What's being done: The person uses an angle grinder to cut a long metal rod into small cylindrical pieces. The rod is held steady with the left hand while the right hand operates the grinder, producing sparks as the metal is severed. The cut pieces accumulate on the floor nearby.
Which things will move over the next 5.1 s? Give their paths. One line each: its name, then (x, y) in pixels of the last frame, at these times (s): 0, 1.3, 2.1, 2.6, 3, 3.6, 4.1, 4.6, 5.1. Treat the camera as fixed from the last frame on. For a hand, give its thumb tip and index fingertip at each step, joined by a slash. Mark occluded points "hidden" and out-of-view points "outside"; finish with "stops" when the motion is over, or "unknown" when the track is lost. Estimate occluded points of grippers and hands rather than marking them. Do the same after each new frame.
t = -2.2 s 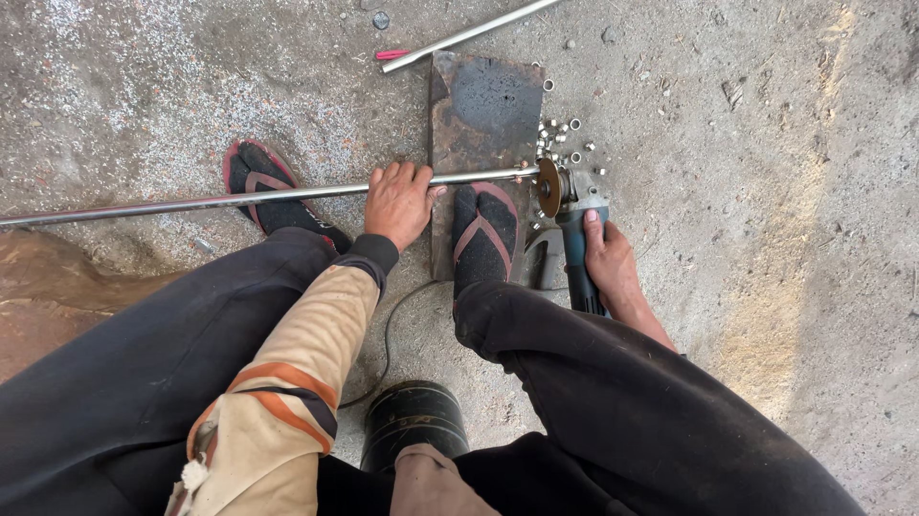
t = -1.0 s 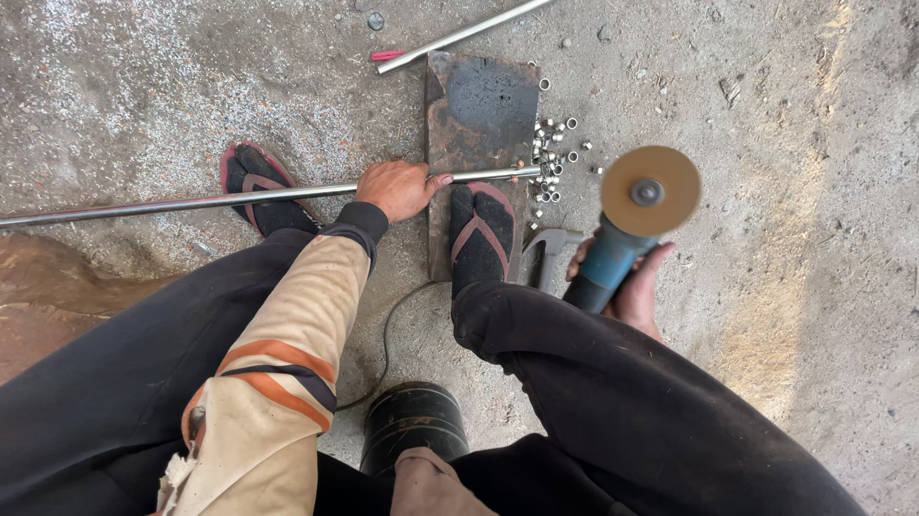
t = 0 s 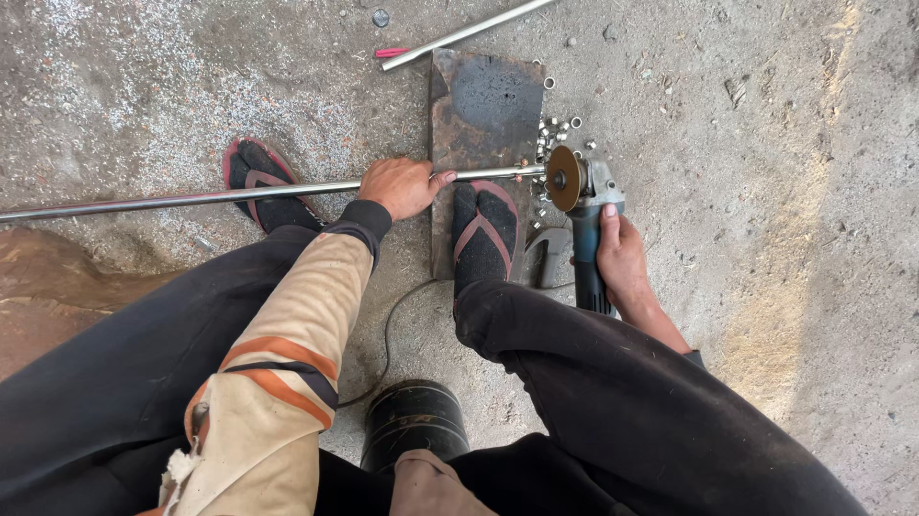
left hand: (453, 173)/(421, 187) (454, 175)/(422, 190) (455, 180)/(422, 189) (453, 183)/(427, 179) (456, 179)/(433, 174) (442, 186)/(418, 186) stops

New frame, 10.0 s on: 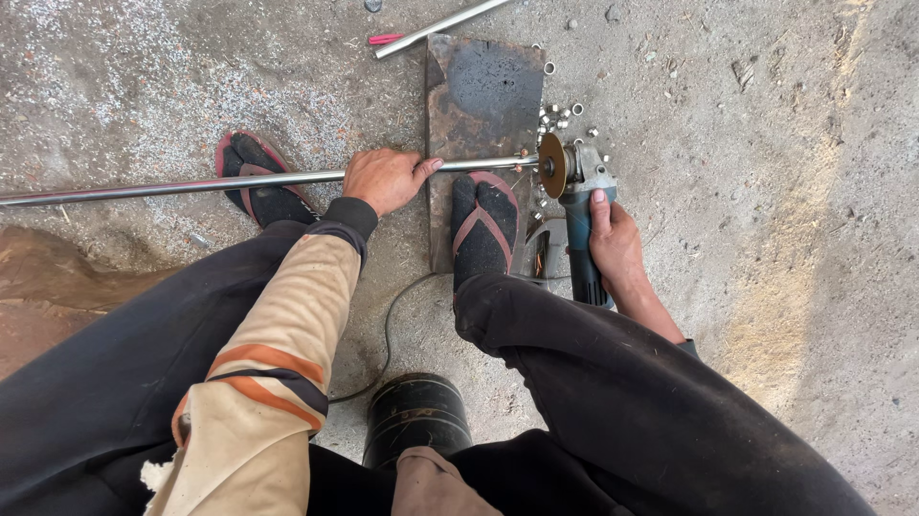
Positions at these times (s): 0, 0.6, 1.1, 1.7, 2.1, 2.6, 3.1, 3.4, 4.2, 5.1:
blue angle grinder: (577, 209) (580, 208) (580, 209) (596, 210) (581, 209) stops
right hand: (600, 193)/(586, 223) (604, 191)/(588, 218) (602, 193)/(587, 219) (622, 198)/(597, 216) (601, 195)/(591, 225) stops

